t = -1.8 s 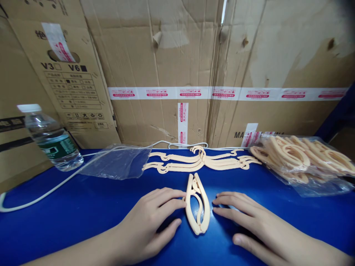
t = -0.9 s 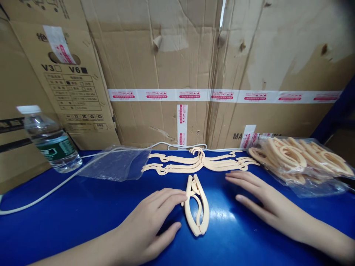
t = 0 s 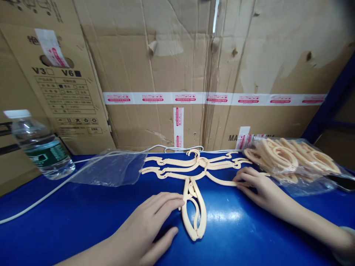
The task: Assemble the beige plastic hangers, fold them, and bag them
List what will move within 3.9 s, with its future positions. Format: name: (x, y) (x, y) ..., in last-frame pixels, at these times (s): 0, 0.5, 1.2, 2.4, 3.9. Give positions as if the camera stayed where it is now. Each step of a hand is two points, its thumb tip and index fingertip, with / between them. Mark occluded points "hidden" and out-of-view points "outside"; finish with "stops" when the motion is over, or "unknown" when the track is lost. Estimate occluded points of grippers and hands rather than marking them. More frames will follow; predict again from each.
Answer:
beige plastic folding hanger: (205, 173) (209, 161) (199, 178) (196, 177) (204, 224)
left hand: (171, 226)/(190, 205) (169, 204)/(177, 196) (170, 198)/(172, 178) (165, 189)/(171, 183) (182, 237)/(192, 208)
right hand: (237, 183)/(233, 184) (240, 178)/(239, 179) (241, 193)/(230, 186) (238, 187)/(231, 177) (239, 239)/(217, 210)

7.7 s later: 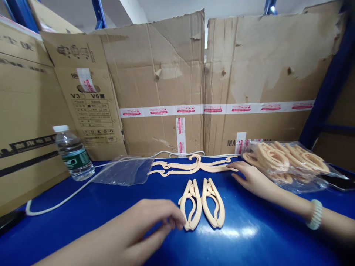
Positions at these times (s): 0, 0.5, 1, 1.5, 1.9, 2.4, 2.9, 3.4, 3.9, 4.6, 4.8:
beige plastic folding hanger: (199, 168) (198, 166) (205, 157) (196, 172) (194, 170) (193, 168) (197, 200) (196, 199) (201, 196) (225, 179) (227, 191)
left hand: (172, 222)/(186, 227) (172, 189)/(176, 190) (171, 187)/(174, 187) (174, 189)/(174, 170) (173, 184)/(176, 176) (173, 184)/(176, 175) (182, 188)/(176, 174) (183, 198)/(180, 197) (185, 216)/(195, 192) (180, 211)/(190, 197) (191, 231)/(203, 209)
right hand: (233, 173)/(225, 168) (227, 170)/(224, 172) (235, 170)/(240, 174) (229, 184)/(224, 182) (247, 183)/(229, 177) (232, 177)/(226, 166) (224, 184)/(221, 162) (220, 225)/(205, 207) (219, 225)/(206, 205) (227, 191)/(221, 187) (232, 202)/(227, 198)

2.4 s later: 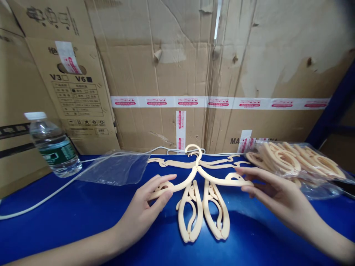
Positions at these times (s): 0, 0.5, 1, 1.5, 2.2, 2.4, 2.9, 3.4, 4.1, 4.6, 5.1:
beige plastic folding hanger: (190, 212) (190, 212) (190, 212) (190, 212) (190, 212) (190, 211) (175, 201) (175, 197) (175, 193) stops
beige plastic folding hanger: (216, 211) (216, 211) (216, 211) (216, 211) (216, 211) (214, 211) (197, 197) (194, 194) (196, 190) stops
beige plastic folding hanger: (197, 171) (202, 215) (200, 212) (207, 207) (234, 186) (235, 200) (220, 200) (217, 197) (218, 193) stops
left hand: (171, 189)/(176, 177) (183, 195)/(175, 176) (184, 208)/(181, 206) (187, 233)/(200, 204) (179, 223)/(192, 207) (193, 251)/(209, 223) outside/(210, 216) (173, 221)/(190, 192) (173, 200)/(181, 191) (160, 196)/(170, 199) (163, 194)/(171, 200)
right hand: (244, 184)/(235, 169) (235, 193)/(229, 164) (232, 247)/(210, 219) (229, 245)/(212, 216) (238, 201)/(227, 192) (243, 213)/(235, 207) (233, 216)/(225, 220) (229, 215)/(217, 201) (239, 195)/(233, 200) (249, 201)/(263, 218) (239, 188)/(238, 191)

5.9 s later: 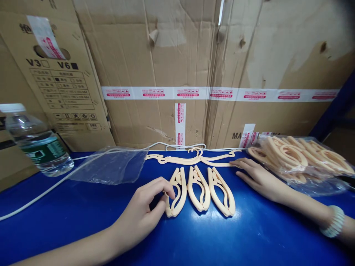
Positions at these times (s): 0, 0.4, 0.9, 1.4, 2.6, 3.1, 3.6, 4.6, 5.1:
beige plastic folding hanger: (201, 160) (204, 160) (217, 143) (197, 165) (208, 204) (199, 225) (208, 222) (222, 218) (244, 189)
left hand: (165, 194)/(172, 202) (165, 195)/(172, 202) (162, 178)/(158, 161) (169, 186)/(176, 174) (179, 198)/(175, 177) (186, 205)/(177, 187) (191, 232)/(196, 216) (178, 238)/(203, 203) (180, 232)/(203, 209)
right hand: (236, 171)/(229, 165) (237, 170)/(236, 173) (251, 169)/(247, 165) (249, 189)/(233, 181) (250, 181)/(238, 172) (238, 242)/(217, 223) (244, 252)/(221, 216) (248, 238)/(220, 204) (253, 221)/(231, 178)

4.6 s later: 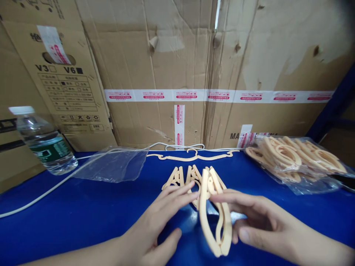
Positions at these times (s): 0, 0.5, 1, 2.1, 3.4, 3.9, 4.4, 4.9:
beige plastic folding hanger: (173, 187) (173, 187) (169, 185) (167, 186) (164, 188) stops
beige plastic folding hanger: (194, 185) (194, 185) (191, 184) (188, 185) stops
beige plastic folding hanger: (219, 186) (219, 186) (213, 192) (208, 185) stops
beige plastic folding hanger: (215, 212) (239, 187) (233, 187) (224, 182) stops
beige plastic folding hanger: (196, 157) (196, 157) (196, 157) (196, 157) (196, 157) (196, 157) (196, 157) (211, 146)
left hand: (174, 230)/(197, 198) (177, 224)/(198, 204) (187, 241)/(200, 205) (190, 235)/(193, 198) (184, 240)/(201, 239) (183, 245)/(204, 247) (181, 252)/(204, 255) (170, 195)/(173, 183)
right hand: (237, 228)/(214, 199) (245, 216)/(227, 176) (233, 206)/(218, 179) (227, 238)/(209, 191) (234, 192)/(234, 201) (227, 161)/(220, 157) (219, 156)/(219, 160) (247, 163)/(250, 165)

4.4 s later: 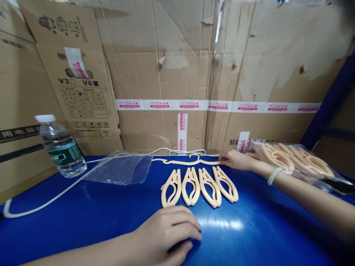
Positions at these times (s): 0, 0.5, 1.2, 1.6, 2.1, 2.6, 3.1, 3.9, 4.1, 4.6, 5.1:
beige plastic folding hanger: (199, 161) (213, 152) (207, 168) (200, 181) (199, 176) (202, 179) (204, 214) (208, 213) (209, 216) (245, 180) (244, 184)
left hand: (189, 244)/(209, 246) (178, 194)/(179, 185) (163, 179)/(158, 171) (176, 195)/(179, 190) (175, 192)/(175, 188) (178, 195)/(169, 181) (186, 202)/(173, 186) (197, 231)/(199, 204) (198, 247)/(202, 205) (194, 245)/(204, 206) (194, 238)/(203, 206)
right hand: (220, 161)/(220, 164) (244, 167)/(247, 169) (242, 191)/(241, 192) (243, 197)/(229, 192) (262, 191)/(241, 183) (241, 185)/(234, 175) (228, 209)/(229, 203) (234, 239)/(215, 211) (237, 239)/(216, 215) (244, 179)/(238, 176) (236, 210)/(224, 179)

